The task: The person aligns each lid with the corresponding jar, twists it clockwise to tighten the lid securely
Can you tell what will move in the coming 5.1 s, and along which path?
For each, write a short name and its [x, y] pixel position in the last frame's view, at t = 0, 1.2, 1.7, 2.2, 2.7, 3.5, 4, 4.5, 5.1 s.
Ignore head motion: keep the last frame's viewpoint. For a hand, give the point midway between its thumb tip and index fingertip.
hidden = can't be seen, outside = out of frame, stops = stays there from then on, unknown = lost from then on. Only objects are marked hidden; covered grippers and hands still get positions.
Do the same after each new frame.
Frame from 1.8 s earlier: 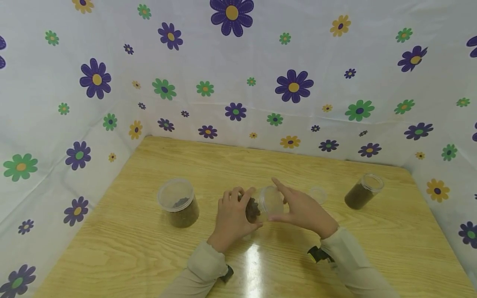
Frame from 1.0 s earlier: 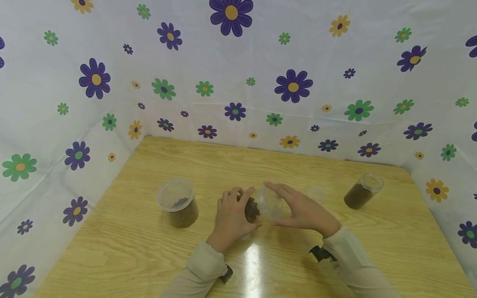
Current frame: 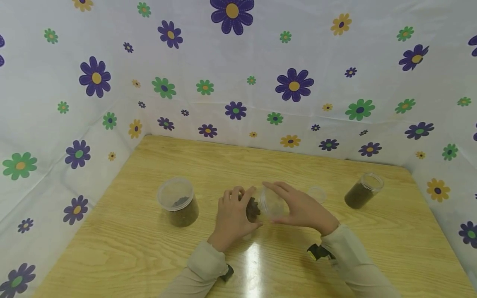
medium clear jar with dark contents: [254, 209] [253, 208] [254, 208] [253, 207] [249, 203] [245, 197] [232, 174] [226, 165] [226, 166]
medium translucent round lid: [272, 204] [271, 202] [270, 202] [269, 200] [257, 192] [246, 181] [233, 162] [226, 153] [225, 152]
left hand: [251, 203] [250, 202] [250, 203] [249, 202] [243, 197] [237, 187] [224, 169] [212, 165] [227, 175]
right hand: [257, 199] [256, 199] [255, 197] [254, 195] [254, 191] [245, 184] [234, 167] [229, 161] [248, 168]

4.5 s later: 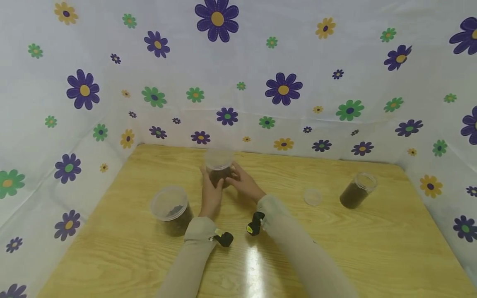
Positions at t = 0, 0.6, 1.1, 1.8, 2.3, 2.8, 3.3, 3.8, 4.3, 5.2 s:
small narrow clear jar with dark contents: [357, 191] [357, 191] [357, 191] [357, 191] [358, 191] [358, 190] [350, 198] [335, 206] [305, 206] [284, 208]
left hand: [206, 171] [220, 180] [264, 194] [319, 180] [330, 183] [343, 183] [337, 193] [322, 199] [295, 201] [274, 203]
right hand: [222, 167] [241, 173] [288, 207] [364, 185] [349, 182] [352, 182] [343, 191] [328, 197] [299, 199] [277, 200]

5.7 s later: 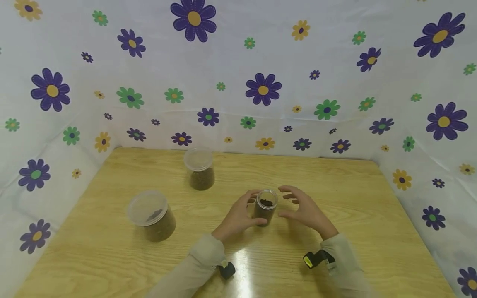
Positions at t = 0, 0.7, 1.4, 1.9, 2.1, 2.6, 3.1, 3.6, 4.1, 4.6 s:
right hand: [268, 197] [278, 191] [278, 192] [277, 194] [277, 195] [280, 194] [284, 194] [282, 192] [283, 195] [282, 199]

